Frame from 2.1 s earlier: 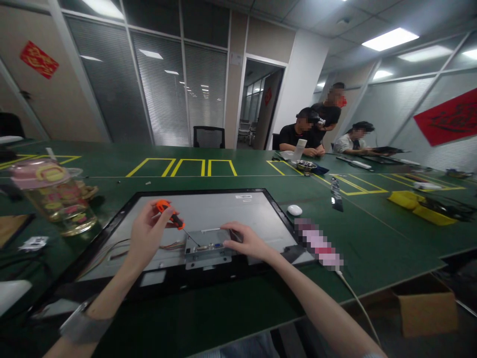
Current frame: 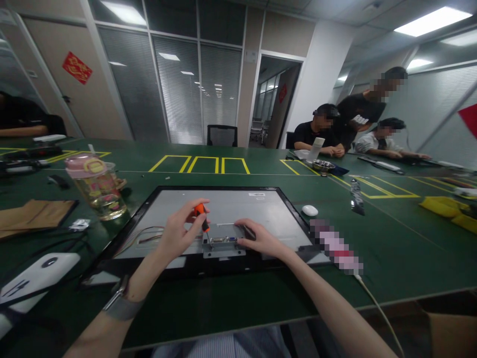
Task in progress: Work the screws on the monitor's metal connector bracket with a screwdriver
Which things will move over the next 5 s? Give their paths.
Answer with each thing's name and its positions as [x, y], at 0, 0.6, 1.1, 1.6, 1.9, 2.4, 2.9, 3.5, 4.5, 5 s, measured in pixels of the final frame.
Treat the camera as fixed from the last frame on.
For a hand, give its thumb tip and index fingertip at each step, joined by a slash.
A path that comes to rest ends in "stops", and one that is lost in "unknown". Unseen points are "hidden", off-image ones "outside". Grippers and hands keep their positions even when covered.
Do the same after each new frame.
left hand: [204, 216]/[208, 204] [201, 208]/[207, 199] [196, 206]/[204, 200] [196, 206]/[203, 203] [195, 205]/[203, 201] [195, 206]/[203, 201] [198, 208]/[205, 202] [199, 208]/[204, 204] [198, 208]/[206, 199] [203, 213]/[208, 205]

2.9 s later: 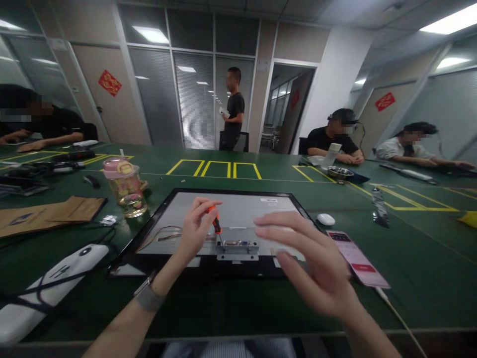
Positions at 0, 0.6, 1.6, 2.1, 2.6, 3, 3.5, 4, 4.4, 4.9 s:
right hand: [280, 253]/[263, 237] [250, 249]/[248, 226] [251, 248]/[247, 227] [251, 247]/[247, 227] [252, 244]/[248, 226] [248, 247]/[250, 229] [248, 247]/[250, 230] [249, 243]/[248, 229] [249, 242]/[248, 229] [247, 246]/[247, 228]

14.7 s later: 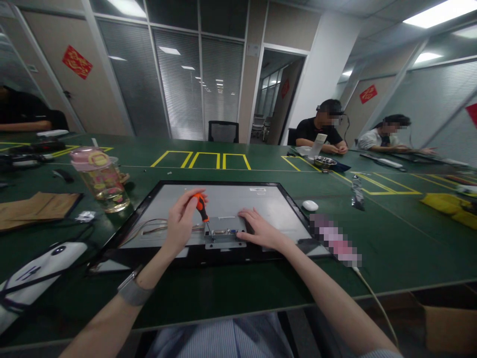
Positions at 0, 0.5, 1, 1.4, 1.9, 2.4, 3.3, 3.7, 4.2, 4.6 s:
left hand: [197, 198]/[204, 192] [196, 199]/[205, 192] [195, 198]/[204, 190] [202, 202]/[204, 195] [203, 202]/[205, 197] [199, 201]/[206, 192] [200, 200]/[204, 193] [201, 201]/[205, 192] [202, 200]/[208, 190] [207, 205]/[210, 196]

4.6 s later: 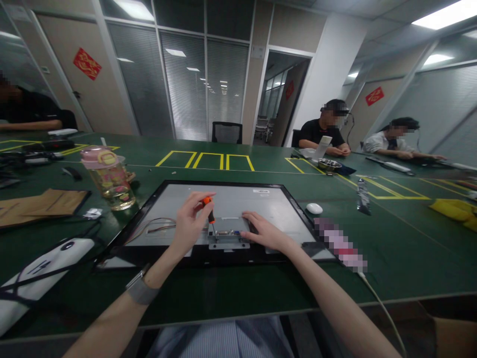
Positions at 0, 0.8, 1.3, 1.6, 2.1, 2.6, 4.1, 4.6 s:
left hand: [212, 205]/[215, 196] [206, 202]/[211, 192] [207, 201]/[206, 201] [208, 203]/[212, 196] [205, 200]/[208, 191] [204, 200]/[211, 193] [213, 208]/[214, 197] [208, 206]/[214, 192]

